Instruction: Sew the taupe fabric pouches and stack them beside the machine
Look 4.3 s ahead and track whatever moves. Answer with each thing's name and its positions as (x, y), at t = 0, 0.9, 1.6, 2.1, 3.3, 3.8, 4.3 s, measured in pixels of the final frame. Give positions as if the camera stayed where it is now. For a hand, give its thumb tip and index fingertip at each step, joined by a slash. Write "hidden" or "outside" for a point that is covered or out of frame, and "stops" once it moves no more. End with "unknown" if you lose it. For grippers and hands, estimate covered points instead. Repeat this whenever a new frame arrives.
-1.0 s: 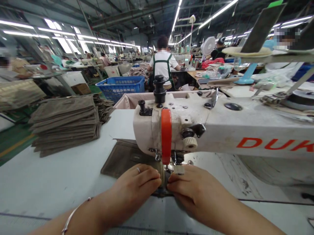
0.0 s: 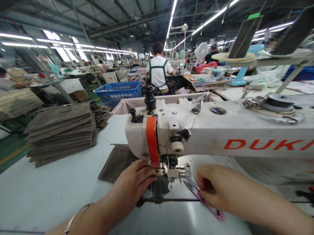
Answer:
pink thread snips: (204, 199) (179, 202) hidden hidden (204, 162) (208, 172) (208, 172)
left hand: (151, 176)/(157, 176) (150, 173)/(159, 171) (151, 174)/(159, 174) (151, 174)/(160, 173) (153, 187)/(154, 192) (150, 179)/(158, 179) (150, 178)/(157, 180)
right hand: (209, 189)/(207, 191) (189, 204)/(185, 199) (170, 176)/(166, 180) (170, 176)/(164, 178) (193, 160)/(189, 160) (165, 190)/(161, 189) (163, 186)/(157, 186)

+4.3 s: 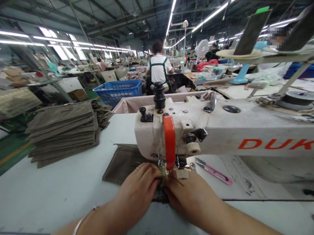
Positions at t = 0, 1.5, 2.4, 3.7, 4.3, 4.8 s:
taupe fabric pouch: (129, 166) (130, 166) (129, 166) (131, 150) (124, 165) (124, 205)
left hand: (156, 178)/(163, 180) (163, 191)/(169, 196) (164, 186)/(167, 193) (158, 166)/(161, 169) (157, 169)/(162, 170) (152, 180)/(164, 182)
right hand: (169, 186)/(162, 186) (177, 201)/(166, 202) (178, 201)/(167, 202) (176, 187)/(167, 180) (177, 186)/(165, 178) (173, 192)/(161, 183)

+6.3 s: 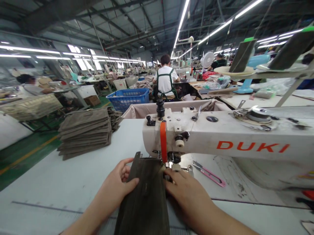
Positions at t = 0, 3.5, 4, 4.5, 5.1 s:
taupe fabric pouch: (145, 198) (146, 189) (146, 178) (144, 170) (144, 156)
left hand: (139, 180)/(135, 162) (148, 202)/(167, 189) (159, 214)/(166, 206) (156, 193)/(165, 197) (159, 174)/(166, 177)

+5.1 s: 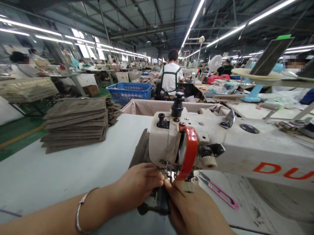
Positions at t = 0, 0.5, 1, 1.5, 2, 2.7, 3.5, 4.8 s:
taupe fabric pouch: (143, 160) (143, 151) (142, 149) (130, 180) (128, 199) (129, 194) (133, 166) (134, 164)
left hand: (160, 184)/(167, 188) (158, 174)/(164, 179) (158, 175)/(164, 180) (149, 211)/(154, 199) outside/(163, 223) (159, 228)/(170, 220) (160, 194)/(167, 187) (162, 183)/(165, 187)
right hand: (174, 200)/(163, 187) (174, 197)/(163, 186) (174, 198)/(164, 189) (176, 208)/(163, 200) (182, 201)/(168, 194) (182, 203)/(167, 191) (183, 198)/(173, 195) (175, 190)/(167, 190)

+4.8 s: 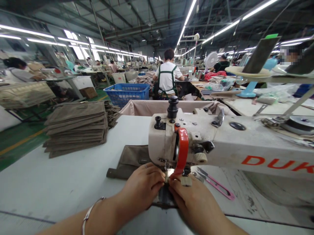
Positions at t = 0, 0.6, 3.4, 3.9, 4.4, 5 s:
taupe fabric pouch: (77, 112) (77, 112) (77, 112) (68, 98) (111, 203) outside
left hand: (164, 180)/(166, 184) (163, 175)/(166, 177) (57, 147)/(56, 140) (68, 104)/(65, 100) (106, 212)/(113, 188) outside

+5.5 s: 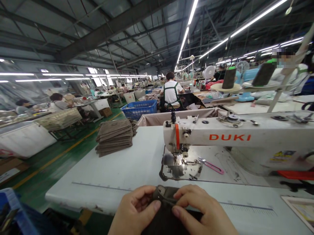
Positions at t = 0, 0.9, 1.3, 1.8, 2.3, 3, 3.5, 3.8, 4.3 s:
taupe fabric pouch: (164, 214) (144, 209) (151, 164) (153, 166) (153, 168) (154, 167) stops
left hand: (162, 204)/(161, 194) (159, 191)/(157, 192) (170, 154)/(171, 153) (171, 167)/(176, 163) (171, 168)/(178, 164) (170, 167)/(177, 164) (172, 181)/(179, 174) (168, 181)/(178, 174) (170, 171)/(178, 167)
right hand: (178, 208)/(177, 214) (163, 231)/(154, 219) (173, 176)/(170, 173) (178, 182)/(173, 174) (176, 182)/(173, 177) (177, 183)/(172, 177) (193, 166)/(192, 167) (186, 182)/(184, 179) (180, 187)/(179, 184)

